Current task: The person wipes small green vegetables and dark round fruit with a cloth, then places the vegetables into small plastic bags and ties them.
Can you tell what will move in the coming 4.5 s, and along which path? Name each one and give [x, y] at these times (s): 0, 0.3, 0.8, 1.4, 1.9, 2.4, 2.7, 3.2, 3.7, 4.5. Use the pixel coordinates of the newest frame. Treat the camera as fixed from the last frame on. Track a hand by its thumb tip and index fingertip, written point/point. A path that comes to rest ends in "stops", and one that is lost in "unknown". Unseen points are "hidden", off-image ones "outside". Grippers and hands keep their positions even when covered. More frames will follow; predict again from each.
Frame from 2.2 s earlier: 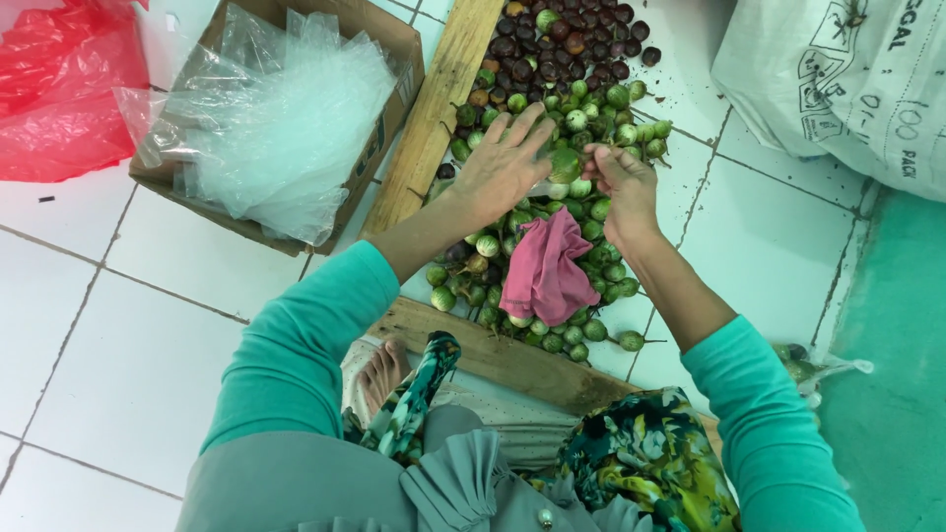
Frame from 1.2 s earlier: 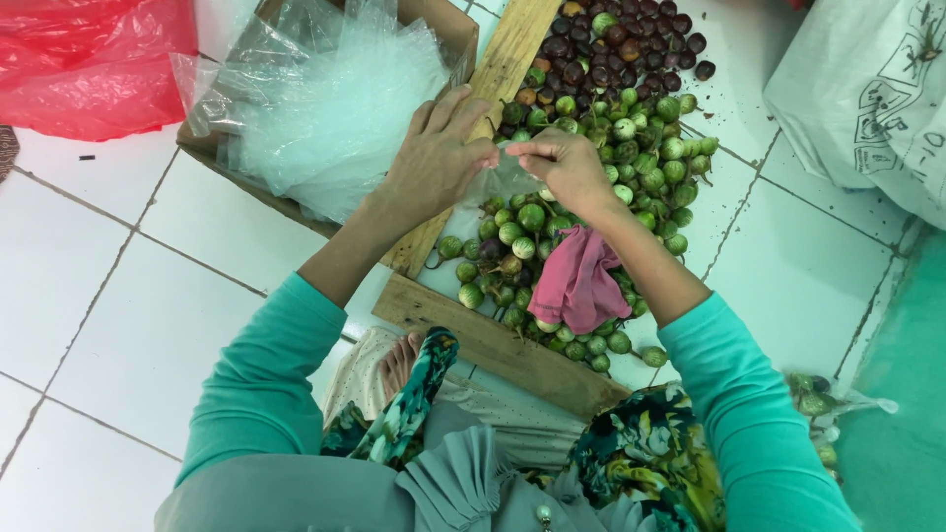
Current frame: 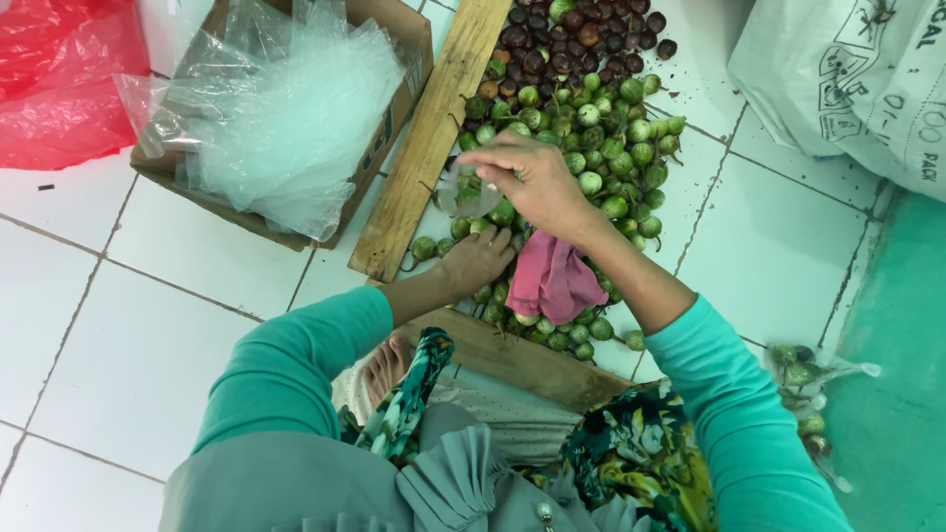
small clear plastic bag of green eggplants: [467, 189] [456, 185] [446, 190] stops
pink cloth: [553, 278] [553, 278] [547, 266] [554, 224] [651, 210] [582, 249] [606, 237] [587, 251] [554, 245] [554, 335]
small round green eggplant: hidden hidden [505, 240] [528, 241] [553, 241] [543, 247] [558, 253] [544, 257] [533, 245] [516, 228]
left hand: [487, 266]/[505, 249] [488, 272]/[505, 248] [507, 234]/[515, 221] [543, 240]/[551, 240] [554, 237]/[571, 218] [563, 241]/[567, 220] [561, 236]/[568, 209] [559, 234]/[558, 211] [538, 224]/[548, 224] [519, 209]/[522, 212]
right hand: [483, 167]/[461, 159] [472, 158]/[452, 151] [531, 291]/[527, 249] [547, 268]/[546, 229] [655, 187]/[633, 189] [557, 257]/[564, 236] [613, 215]/[611, 216] [571, 236]/[575, 224] [535, 273]/[542, 246] [564, 348]/[551, 330]

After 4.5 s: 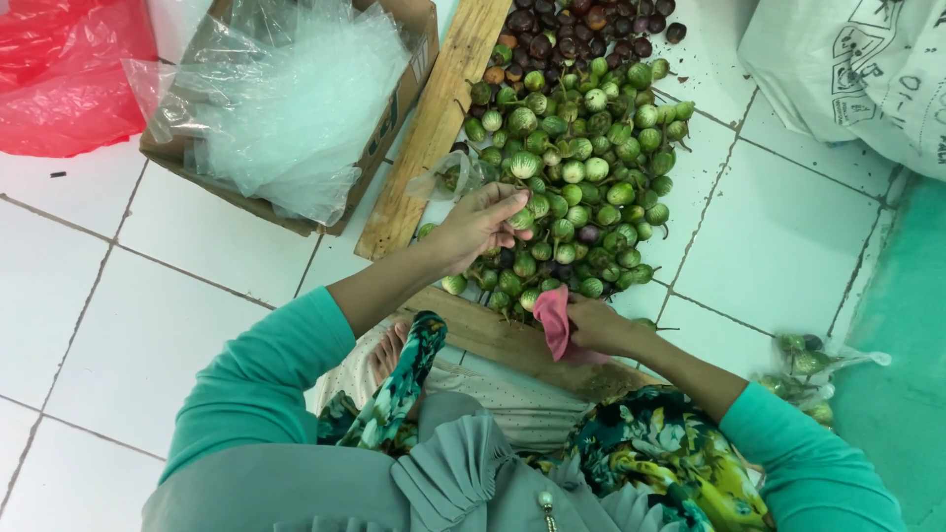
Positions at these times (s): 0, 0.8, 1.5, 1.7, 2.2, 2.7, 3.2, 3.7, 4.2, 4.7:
small clear plastic bag of green eggplants: [451, 177] [476, 179] [460, 173] [480, 159] [517, 119] [567, 202] [566, 228] [558, 219] [558, 237] [558, 245]
small round green eggplant: [520, 216] [471, 178] hidden hidden hidden hidden hidden hidden hidden hidden
left hand: [523, 196]/[526, 200] [472, 180]/[455, 132] [459, 147]/[453, 149] [492, 128]/[493, 123] [525, 65]/[536, 38] [594, 235]/[611, 171] [587, 250]/[576, 267] [579, 257]/[594, 270] [583, 276]/[584, 282] [587, 275]/[578, 288]
right hand: [569, 336]/[556, 319] [489, 157]/[479, 155] [464, 154]/[465, 151] [494, 133]/[493, 130] [549, 117]/[553, 109] [567, 132]/[572, 127] [610, 214]/[612, 185] [653, 175]/[677, 133] [627, 181]/[629, 190] [632, 171]/[630, 162]

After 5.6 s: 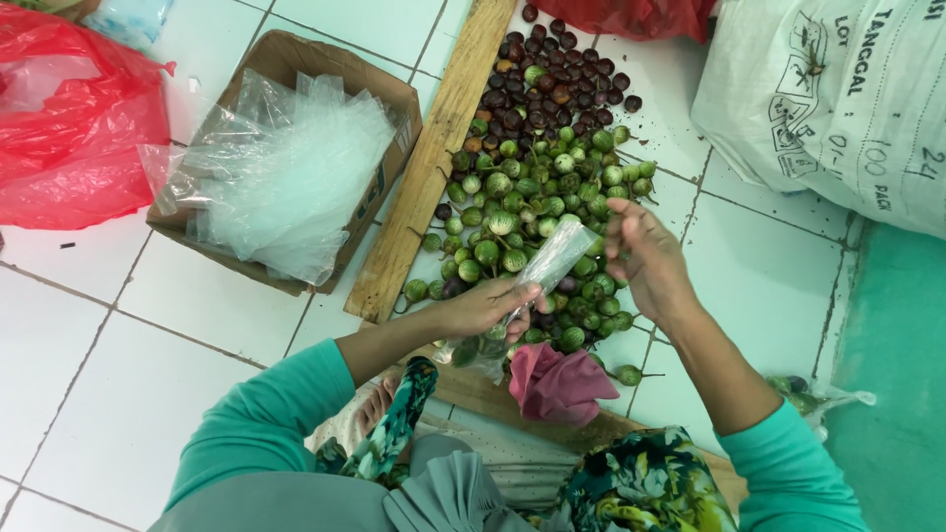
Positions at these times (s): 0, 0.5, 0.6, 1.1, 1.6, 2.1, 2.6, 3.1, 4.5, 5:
small clear plastic bag of green eggplants: [513, 299] [519, 301] [517, 301] [516, 312] [515, 313] [506, 335] [503, 326] [499, 325] [470, 303] [481, 281]
left hand: [538, 284]/[539, 315] [545, 297]/[544, 322] [541, 294]/[541, 320] [542, 282]/[558, 314] [543, 290]/[548, 318] [542, 297]/[543, 321] [545, 292]/[544, 320] [546, 284]/[545, 315] [517, 254]/[516, 284] [525, 252]/[521, 271]
right hand: [618, 220]/[602, 213] [596, 232]/[590, 221] [603, 236]/[594, 210] [590, 251]/[591, 244] [562, 263]/[560, 254] [545, 291]/[538, 281] [577, 278]/[565, 258] [585, 263]/[572, 260] [585, 238]/[569, 207] [542, 265]/[536, 261]

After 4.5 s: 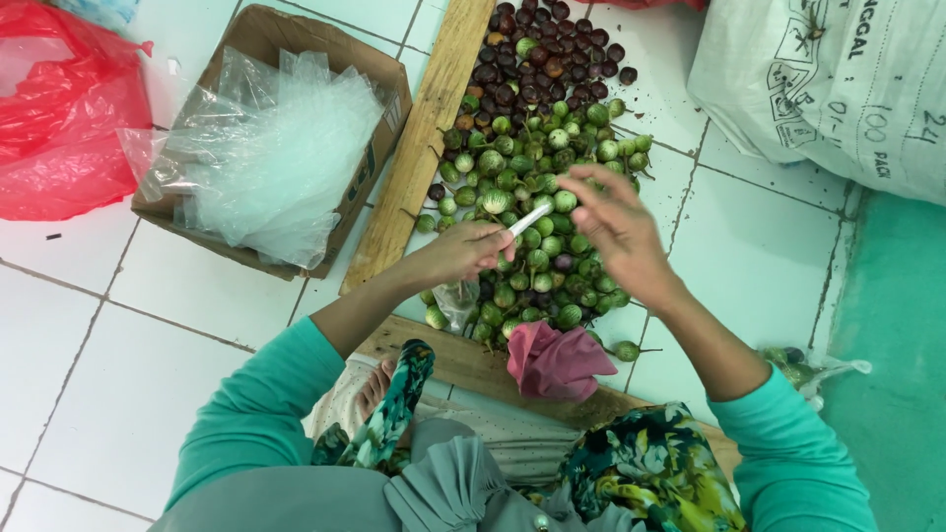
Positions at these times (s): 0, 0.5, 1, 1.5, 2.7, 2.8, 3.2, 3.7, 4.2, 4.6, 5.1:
small clear plastic bag of green eggplants: [464, 284] [476, 261] [544, 247] [552, 223] [539, 222] [540, 221] [538, 220] [534, 220] [555, 231] [687, 283] [767, 407]
left hand: [510, 232]/[510, 264] [519, 231]/[515, 250] [567, 208]/[580, 176] [566, 196]/[565, 196] [540, 208]/[540, 207] [540, 208]/[539, 205] [544, 206]/[545, 200] [540, 198]/[541, 193] [561, 200]/[559, 200] [705, 276]/[731, 264] [758, 386]/[757, 359]
right hand: [579, 213]/[562, 182] [536, 244]/[530, 239] [572, 203]/[574, 197] [566, 207]/[565, 195] [552, 206]/[560, 157] [549, 203]/[555, 156] [542, 205]/[543, 192] [544, 196]/[542, 192] [570, 200]/[563, 193] [725, 272]/[718, 267] [792, 396]/[793, 393]

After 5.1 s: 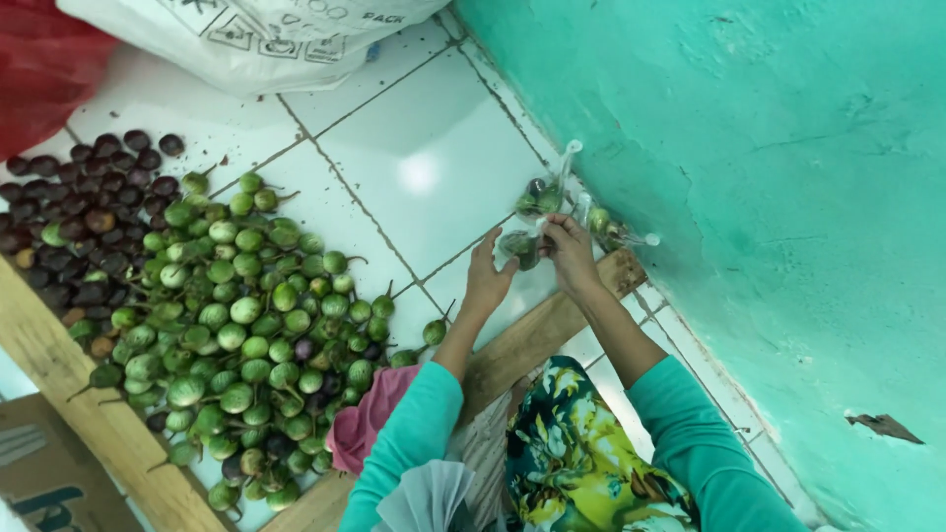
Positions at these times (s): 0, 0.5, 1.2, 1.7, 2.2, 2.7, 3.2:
small clear plastic bag of green eggplants: [553, 236] [576, 213] [577, 198] [570, 193] stops
left hand: [513, 254]/[498, 228] [536, 247]/[515, 226] [545, 244]/[530, 217] [458, 258]/[458, 240] [205, 456]/[224, 432] [179, 427]/[197, 402] [247, 240]/[241, 220]
right hand: [544, 225]/[542, 222] [567, 205]/[576, 202] [590, 188]/[597, 164] [479, 213]/[476, 200] [272, 417]/[263, 411] [367, 440]/[360, 444] [390, 402]/[381, 408]

